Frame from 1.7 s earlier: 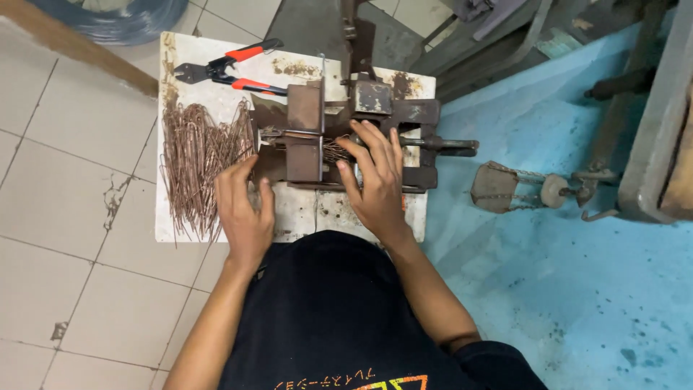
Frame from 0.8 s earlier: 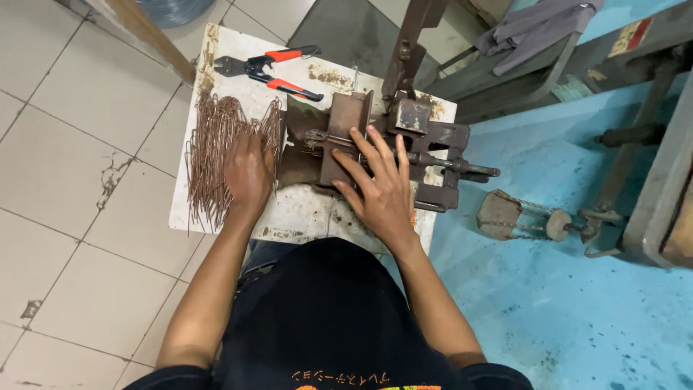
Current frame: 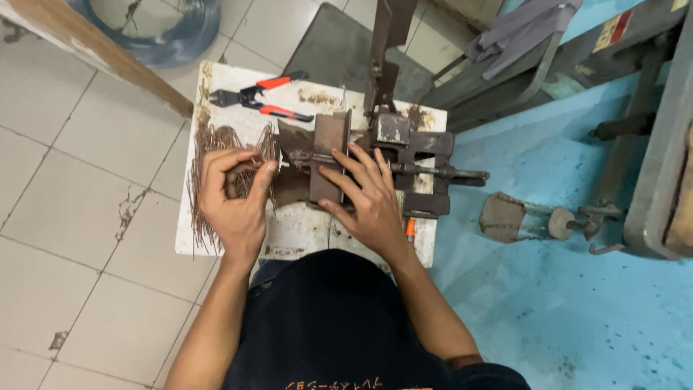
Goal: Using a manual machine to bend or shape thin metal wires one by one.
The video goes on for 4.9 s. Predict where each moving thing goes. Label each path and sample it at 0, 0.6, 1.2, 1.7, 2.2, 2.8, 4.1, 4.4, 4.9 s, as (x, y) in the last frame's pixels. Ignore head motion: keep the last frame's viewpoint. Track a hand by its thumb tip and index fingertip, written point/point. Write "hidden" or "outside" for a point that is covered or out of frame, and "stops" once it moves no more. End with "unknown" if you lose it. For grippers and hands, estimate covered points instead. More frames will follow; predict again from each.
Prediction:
U-shaped copper wire: (263, 164) (308, 158) (336, 156) (348, 160) (339, 159) (325, 158) (339, 162) stops
left hand: (269, 160)/(253, 150) (297, 165)/(277, 159) (310, 168)/(302, 153) (320, 181)/(329, 160) (313, 188)/(325, 164) (299, 182)/(308, 161) (315, 198)/(338, 163) (329, 194)/(340, 160) (355, 185)/(337, 159)
right hand: (316, 201)/(319, 171) (321, 188)/(322, 163) (373, 160)/(368, 157) (381, 162)/(376, 161) (367, 167)/(363, 165) (352, 163)/(348, 164) (367, 184)/(375, 180) (358, 208)/(359, 193) (347, 229)/(339, 217)

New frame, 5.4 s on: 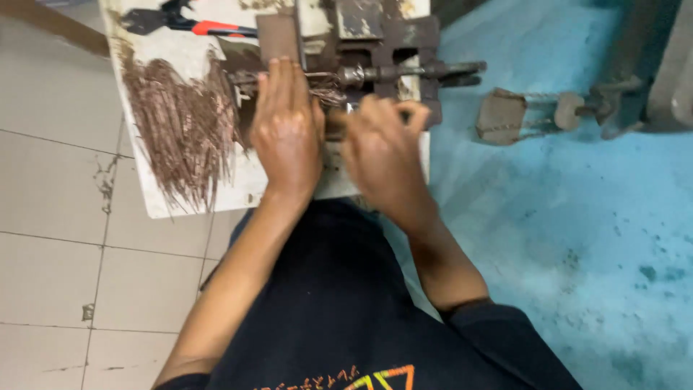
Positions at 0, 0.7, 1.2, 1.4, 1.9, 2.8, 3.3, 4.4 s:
U-shaped copper wire: (311, 75) (308, 77) (321, 76) (323, 78) (305, 77) (290, 74) (288, 77) (285, 77)
metal crank handle with shaft: (459, 74) (459, 74) (459, 74) (459, 74) (460, 69) (455, 68) (459, 85) (489, 107)
left hand: (306, 96)/(299, 63) (308, 93)/(302, 68) (312, 94)/(303, 62) (307, 103)/(313, 65) (305, 111)/(317, 74) (309, 99)/(303, 52) (309, 101)/(297, 52) (307, 101)/(311, 52)
right hand: (353, 135)/(345, 133) (326, 109)/(314, 69) (327, 107)/(314, 72) (331, 114)/(314, 74) (459, 53)/(497, 45) (472, 53)/(464, 49) (470, 88)/(458, 81) (463, 111)/(491, 85)

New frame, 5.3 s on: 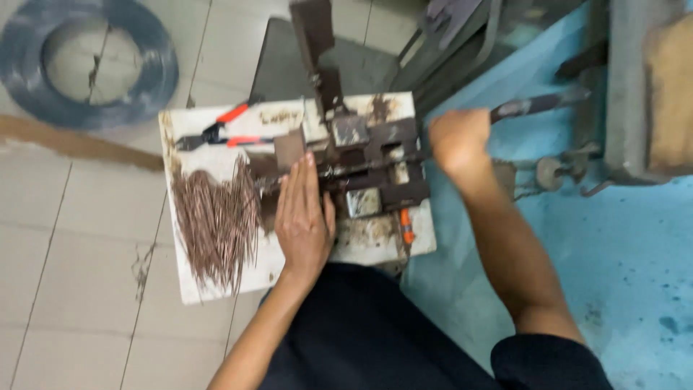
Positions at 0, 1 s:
left hand: (323, 192)/(312, 158) outside
right hand: (445, 129)/(446, 139) (429, 139)/(439, 133)

